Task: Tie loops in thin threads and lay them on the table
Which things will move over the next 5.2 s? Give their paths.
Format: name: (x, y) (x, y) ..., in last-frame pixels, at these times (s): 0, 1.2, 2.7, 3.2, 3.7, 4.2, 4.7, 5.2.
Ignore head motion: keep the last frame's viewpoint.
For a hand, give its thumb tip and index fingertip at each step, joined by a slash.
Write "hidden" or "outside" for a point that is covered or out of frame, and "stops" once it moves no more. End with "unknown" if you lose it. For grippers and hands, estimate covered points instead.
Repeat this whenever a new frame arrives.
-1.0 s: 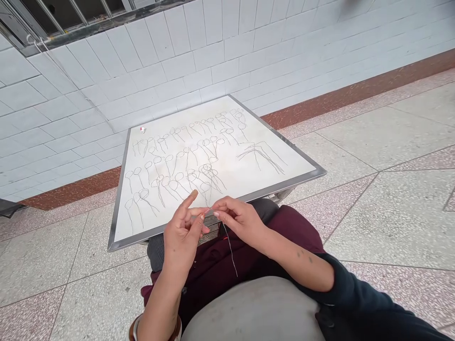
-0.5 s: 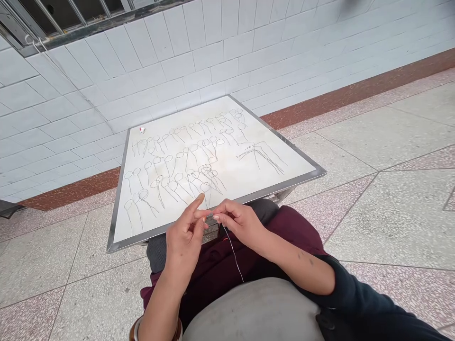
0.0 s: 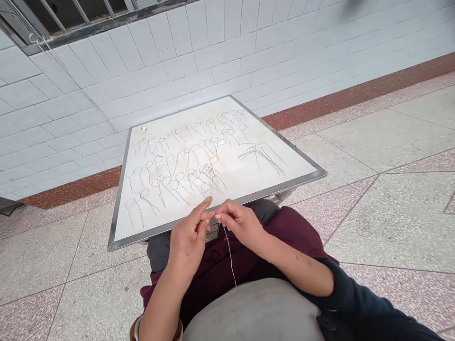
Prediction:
thin thread: (227, 237) (227, 214) (234, 233) (236, 241) (231, 240) (232, 240) (231, 241) (229, 243)
left hand: (205, 221)/(209, 199) (195, 228)/(193, 201) (202, 225)/(195, 203) (206, 226)/(199, 203) (206, 229)/(203, 205) (205, 230)/(205, 207) (204, 231)/(208, 209) (204, 228)/(203, 207)
right hand: (217, 214)/(217, 218) (223, 210)/(218, 212) (217, 219)/(211, 221) (215, 223)/(212, 224) (215, 225)/(214, 228) stops

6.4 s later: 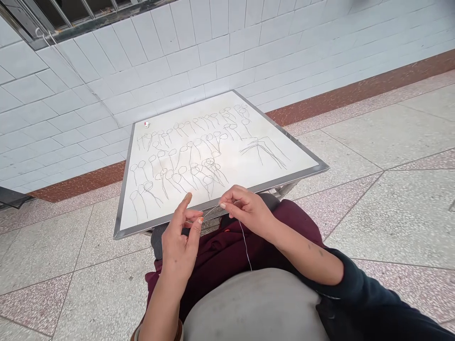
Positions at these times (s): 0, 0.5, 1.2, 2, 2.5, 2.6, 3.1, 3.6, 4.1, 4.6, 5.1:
thin thread: (236, 216) (222, 216) (221, 230) (221, 233) (222, 233) (223, 233) (224, 232) (220, 235) (205, 229) (201, 226) (199, 214)
left hand: (199, 218)/(189, 196) (193, 216)/(186, 197) (205, 214)/(200, 192) (200, 213)/(196, 193) (204, 216)/(203, 196) (204, 217)/(204, 197) (204, 216)/(206, 199) (202, 215)/(201, 196) (177, 211)/(172, 194) (161, 211)/(153, 195) (186, 210)/(179, 194)
right hand: (221, 205)/(222, 208) (216, 212)/(217, 213) (212, 217)/(210, 222) (211, 219)/(205, 222) (211, 220)/(214, 228) (213, 221)/(215, 226) (212, 223)/(216, 228) (209, 220)/(210, 229) (215, 239)/(218, 252) (233, 222)/(233, 234) (205, 218)/(198, 216)

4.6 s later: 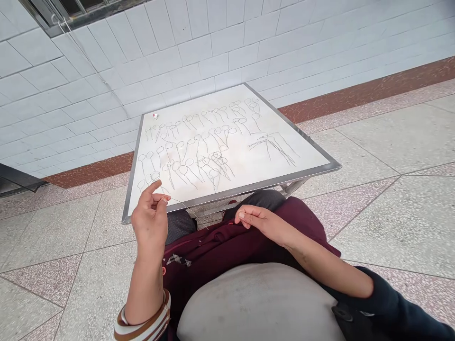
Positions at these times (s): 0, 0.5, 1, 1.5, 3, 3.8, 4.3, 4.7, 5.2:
thin thread: (206, 214) (204, 203) (239, 177) (265, 147) (252, 146) hidden hidden hidden hidden
left hand: (168, 197)/(161, 182) (192, 198)/(185, 183) (184, 205)/(181, 198) (195, 217)/(193, 213) (197, 218)/(195, 216) (205, 218)/(208, 216) (200, 220)/(203, 217) stops
right hand: (238, 213)/(236, 224) (210, 207)/(203, 205) (242, 176)/(236, 176) (265, 153)/(264, 153) (244, 161)/(241, 156) (230, 171)/(231, 173) (219, 167)/(222, 169) (219, 167)/(220, 169) (211, 171)/(211, 171)

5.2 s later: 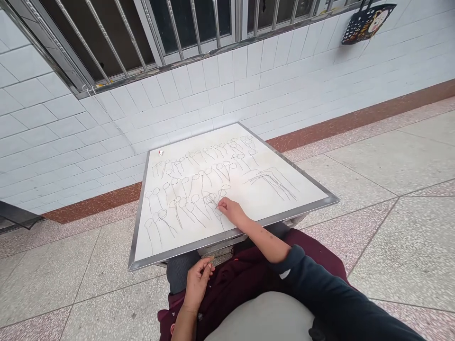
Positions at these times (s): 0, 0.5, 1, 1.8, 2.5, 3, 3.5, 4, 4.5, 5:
thin thread: hidden hidden hidden hidden hidden (227, 198) (222, 199) (221, 198) (211, 210) (213, 212)
left hand: (211, 264)/(213, 260) (210, 263)/(212, 258) (210, 263)/(212, 259) (218, 253)/(215, 248) (221, 247)/(225, 246) (206, 231)/(207, 228) (199, 238)/(193, 230) (198, 234)/(201, 242) (193, 201)/(196, 198) (145, 198)/(151, 192)
right hand: (219, 208)/(219, 208) (218, 204)/(218, 205) (222, 198)/(223, 200) (224, 191)/(226, 193) (224, 195)/(224, 195) (233, 200)/(233, 201) (226, 202)/(225, 200) (225, 200)/(222, 198) (214, 215)/(211, 213) (216, 216)/(214, 215)

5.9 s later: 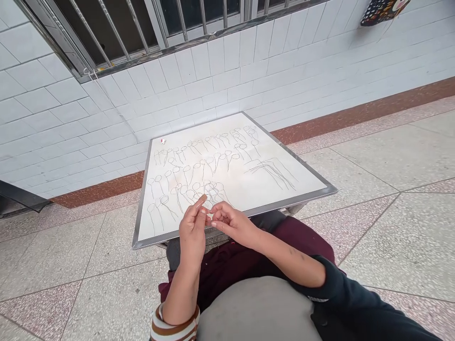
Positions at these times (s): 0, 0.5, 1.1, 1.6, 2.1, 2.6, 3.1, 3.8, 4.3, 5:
thin thread: (210, 215) (217, 216) (234, 222) (239, 226) (241, 209) (240, 233) (234, 233) (238, 235) stops
left hand: (205, 208)/(205, 196) (214, 215)/(211, 200) (223, 221)/(221, 203) (222, 225)/(221, 204) (200, 227)/(201, 209) (223, 230)/(225, 211) (211, 246)/(210, 223) (216, 244)/(214, 218) (213, 261)/(212, 230) (215, 237)/(204, 206)
right hand: (213, 223)/(211, 215) (220, 216)/(217, 216) (230, 211)/(223, 210) (231, 216)/(223, 218) (243, 206)/(235, 210) (232, 227)/(223, 232) (235, 226)/(228, 235) (230, 228)/(221, 232) (231, 232)/(223, 240) (227, 228)/(219, 230)

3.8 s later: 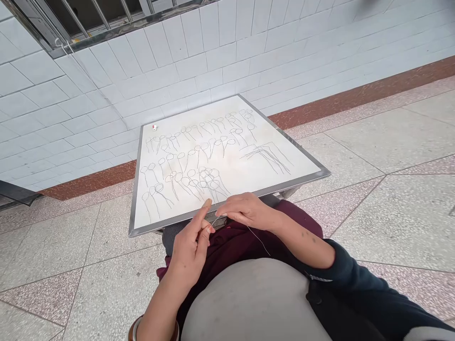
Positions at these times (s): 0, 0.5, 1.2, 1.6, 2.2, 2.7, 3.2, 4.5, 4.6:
thin thread: (233, 219) (234, 223) (235, 220) (238, 226) (232, 229) (215, 214) (207, 213) (202, 216) (201, 217)
left hand: (212, 229)/(209, 203) (209, 245)/(207, 215) (210, 222)/(198, 192) (208, 222)/(206, 196) (206, 218)/(196, 193) (203, 219)/(193, 194) (198, 215)/(188, 194) (194, 216)/(187, 197) (193, 216)/(187, 198)
right hand: (226, 213)/(217, 217) (226, 216)/(218, 224) (223, 212)/(214, 215) (219, 215)/(215, 220) (215, 215)/(213, 218) (215, 213)/(209, 215) (211, 216)/(208, 214) (209, 222)/(204, 223) (209, 221)/(207, 227)

